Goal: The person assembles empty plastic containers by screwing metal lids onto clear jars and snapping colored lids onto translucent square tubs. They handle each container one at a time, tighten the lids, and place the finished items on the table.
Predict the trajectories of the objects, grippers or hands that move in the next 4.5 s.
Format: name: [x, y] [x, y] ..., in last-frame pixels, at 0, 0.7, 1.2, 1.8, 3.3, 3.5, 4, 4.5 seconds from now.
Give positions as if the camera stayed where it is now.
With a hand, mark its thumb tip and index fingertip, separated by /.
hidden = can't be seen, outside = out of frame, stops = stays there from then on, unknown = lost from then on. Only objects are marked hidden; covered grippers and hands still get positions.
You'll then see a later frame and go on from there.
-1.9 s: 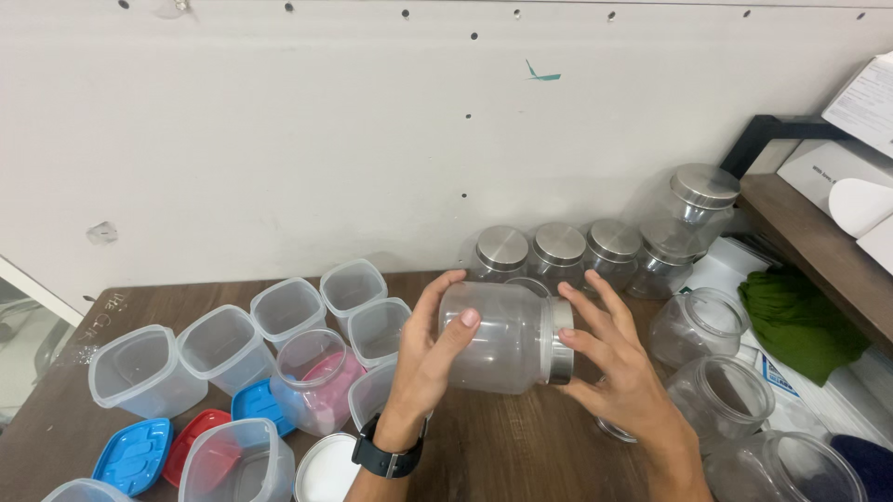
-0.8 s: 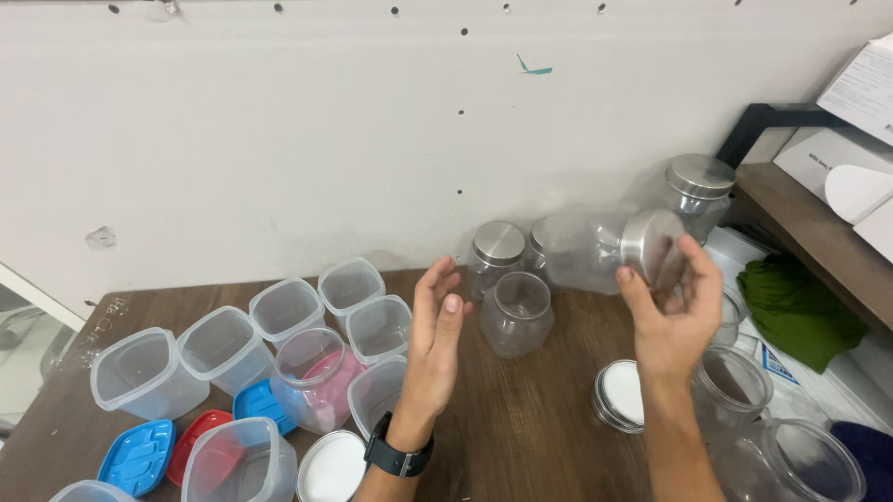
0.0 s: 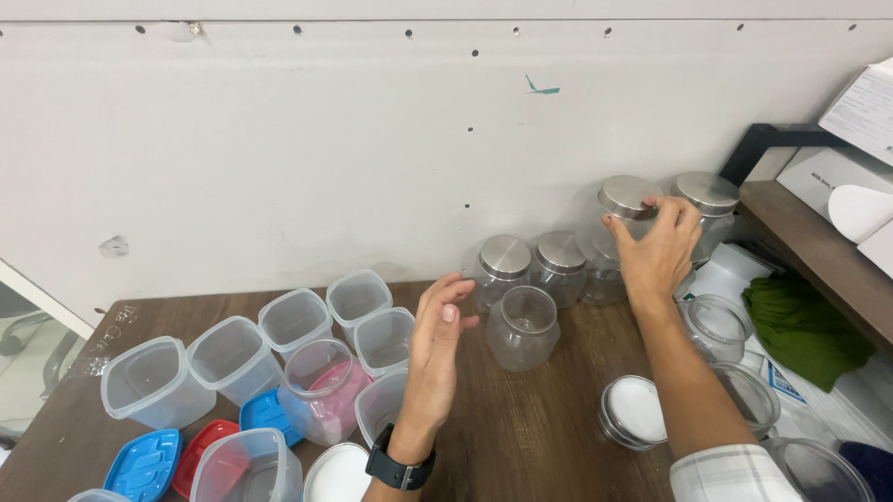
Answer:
clear plastic jar: [523, 328] [523, 328] [523, 328] [523, 328] [523, 328] [523, 328] [525, 352] [524, 326]
metal screw lid: [636, 407] [636, 407] [640, 412] [588, 363] [531, 343] [566, 318] [588, 302] [584, 308]
left hand: [444, 306]/[473, 286] [456, 308]/[478, 292] [473, 315]/[486, 300] [493, 322]/[499, 302] [508, 335]/[505, 300] [535, 366]/[502, 328] [534, 381]/[511, 367] [540, 361]/[481, 290]
right hand: [608, 224]/[650, 206] [674, 276]/[677, 263] [650, 394]/[617, 366] [600, 344]/[598, 326] [549, 337]/[531, 330] [581, 315]/[568, 313] [589, 313]/[584, 300] [581, 317]/[571, 305]

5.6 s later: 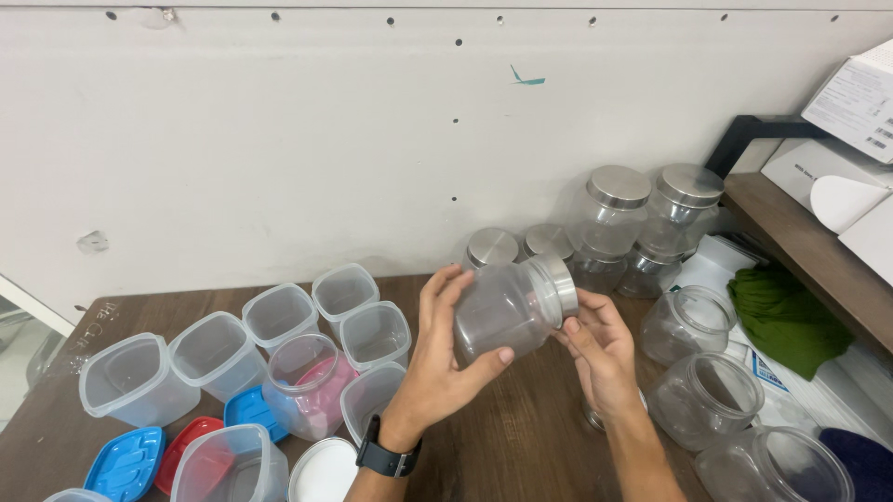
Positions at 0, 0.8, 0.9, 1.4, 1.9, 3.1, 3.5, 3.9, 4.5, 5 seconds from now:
clear plastic jar: [502, 310] [471, 328] stops
metal screw lid: [555, 286] [538, 328] [539, 333] [547, 330] [545, 325] [542, 324] stops
left hand: [510, 355]/[468, 273] [447, 310]/[430, 259] [449, 314]/[435, 260] [463, 315]/[447, 266] [466, 312]/[421, 257] [462, 309]/[439, 263] stops
right hand: [571, 321]/[567, 290] [533, 380]/[546, 305] [533, 392]/[553, 293] [544, 387]/[552, 296] [534, 371]/[555, 285] [529, 379]/[549, 283] [559, 362]/[563, 277] [549, 359]/[559, 287] [552, 359]/[571, 274] [562, 354]/[579, 269]

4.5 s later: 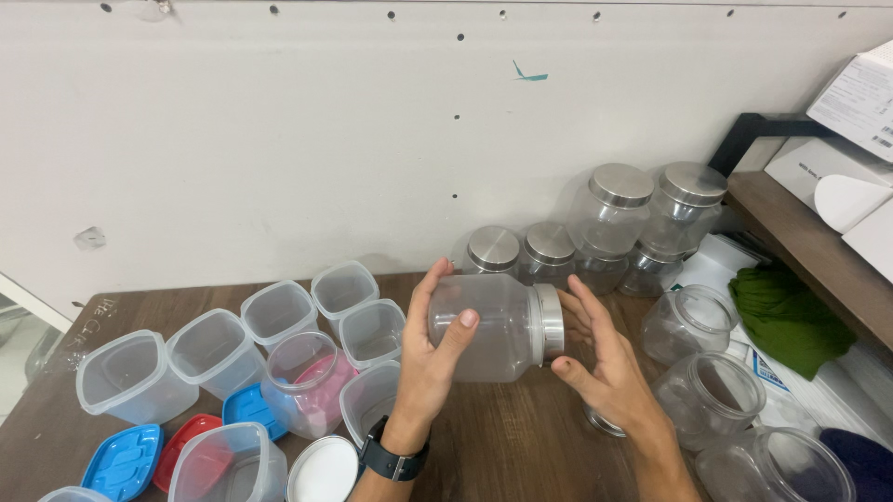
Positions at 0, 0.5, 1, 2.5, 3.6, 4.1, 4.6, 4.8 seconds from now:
right hand: [555, 362]/[575, 276] [565, 357]/[582, 271] [549, 350]/[561, 272] [562, 334]/[568, 264] [545, 374]/[564, 289] [613, 355]/[588, 265] [551, 375]/[573, 279] [616, 356]/[608, 255]

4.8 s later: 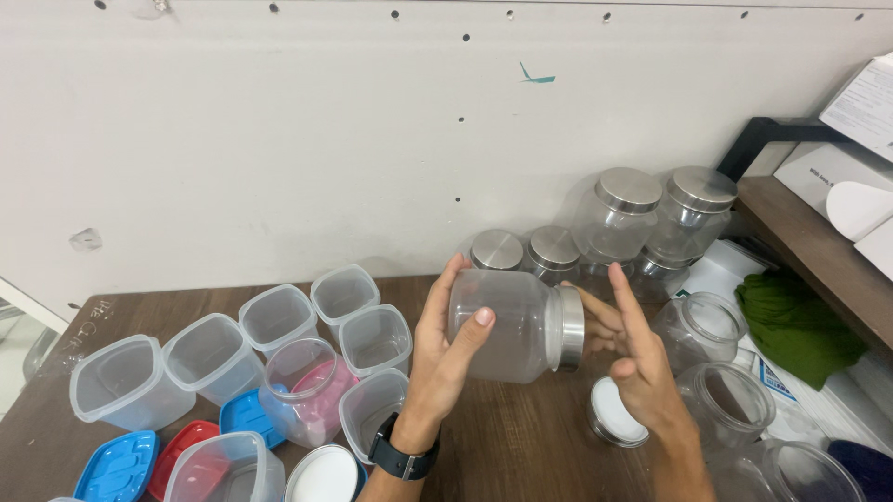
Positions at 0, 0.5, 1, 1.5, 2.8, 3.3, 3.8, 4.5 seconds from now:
clear plastic jar: [501, 325] [499, 324] [499, 325] [499, 325] [495, 324] [493, 322] [496, 327] [549, 232]
metal screw lid: [569, 329] [568, 325] [569, 327] [569, 328] [565, 325] [563, 322] [567, 329] [565, 192]
left hand: [487, 312]/[459, 260] [481, 311]/[455, 261] [481, 311]/[458, 261] [479, 310]/[460, 262] [475, 307]/[455, 260] [470, 305]/[454, 260] [478, 314]/[458, 260] [422, 288]/[428, 255]
right hand: [627, 368]/[618, 264] [557, 389]/[598, 278] [605, 356]/[592, 287] [575, 400]/[599, 312] [560, 377]/[575, 285] [566, 387]/[606, 272] [548, 366]/[577, 284] [537, 209]/[570, 177]

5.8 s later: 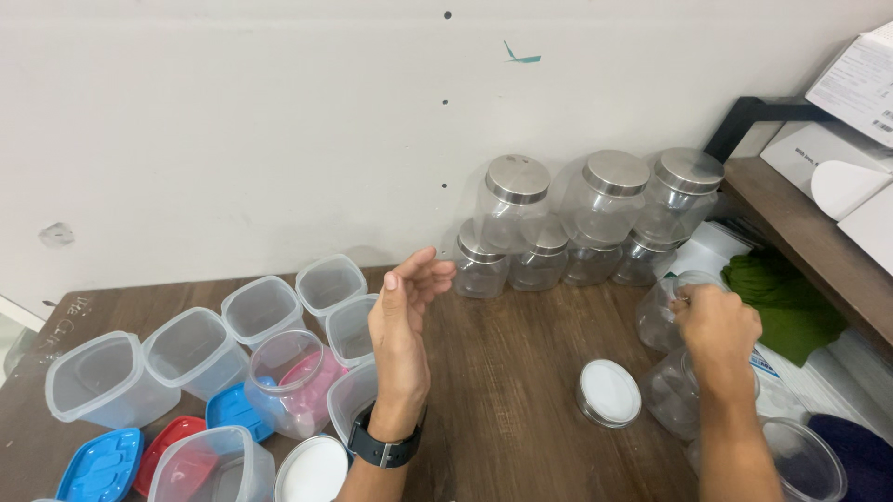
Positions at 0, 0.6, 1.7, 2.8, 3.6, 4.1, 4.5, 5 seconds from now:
clear plastic jar: [674, 311] [511, 308] [485, 293] [494, 305] [491, 305] [492, 308] stops
metal screw lid: [610, 389] [610, 389] [612, 399] [564, 291] [555, 293] [552, 299] [558, 304] [547, 307]
left hand: [387, 275]/[431, 251] [477, 288]/[468, 257] [460, 284]/[436, 249] [490, 297]/[451, 251] [480, 293]/[451, 256] [478, 295]/[454, 256] [483, 305]/[453, 252] [476, 294]/[447, 254]
right hand: [672, 301]/[681, 289] [565, 315]/[562, 291] [604, 383]/[590, 354] [569, 326]/[579, 278] [556, 344]/[570, 285] [551, 356]/[558, 284] [549, 360]/[564, 275] [551, 354]/[549, 307]

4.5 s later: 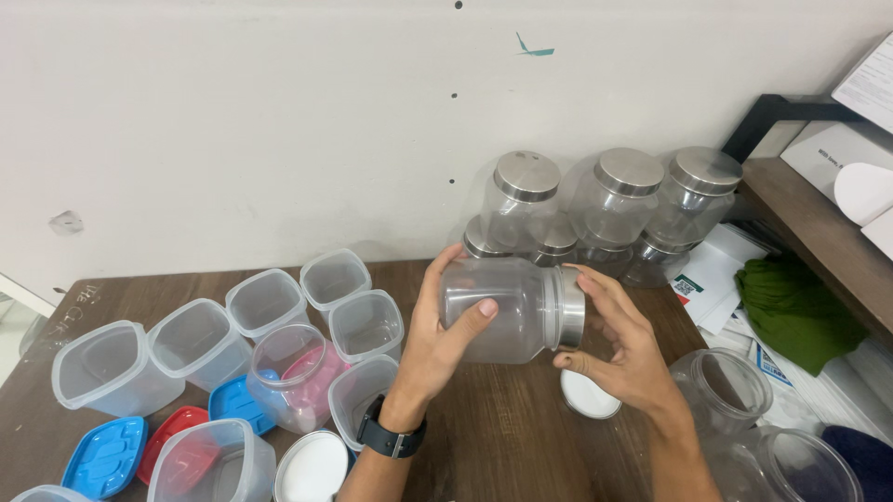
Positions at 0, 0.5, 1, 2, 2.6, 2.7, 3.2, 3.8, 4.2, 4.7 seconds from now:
clear plastic jar: [498, 310] [495, 312] [498, 313] [499, 315] [497, 311] [498, 314] [498, 315] [505, 306] [644, 221] [653, 296]
metal screw lid: [569, 308] [559, 309] [566, 315] [567, 318] [565, 313] [566, 318] [565, 318] [573, 297] [719, 206] [675, 259]
left hand: [490, 304]/[460, 248] [483, 292]/[454, 251] [498, 315]/[458, 243] [495, 316]/[461, 245] [495, 312]/[459, 242] [493, 315]/[462, 245] [494, 315]/[461, 243] [502, 312]/[462, 242] [483, 294]/[460, 245] [483, 291]/[479, 247]
right hand: [555, 362]/[573, 275] [557, 355]/[557, 307] [550, 371]/[566, 285] [564, 382]/[581, 280] [559, 379]/[602, 275] [560, 373]/[580, 277] [553, 376]/[578, 273] [565, 339]/[583, 257] [711, 238]/[749, 200] [661, 284]/[700, 257]

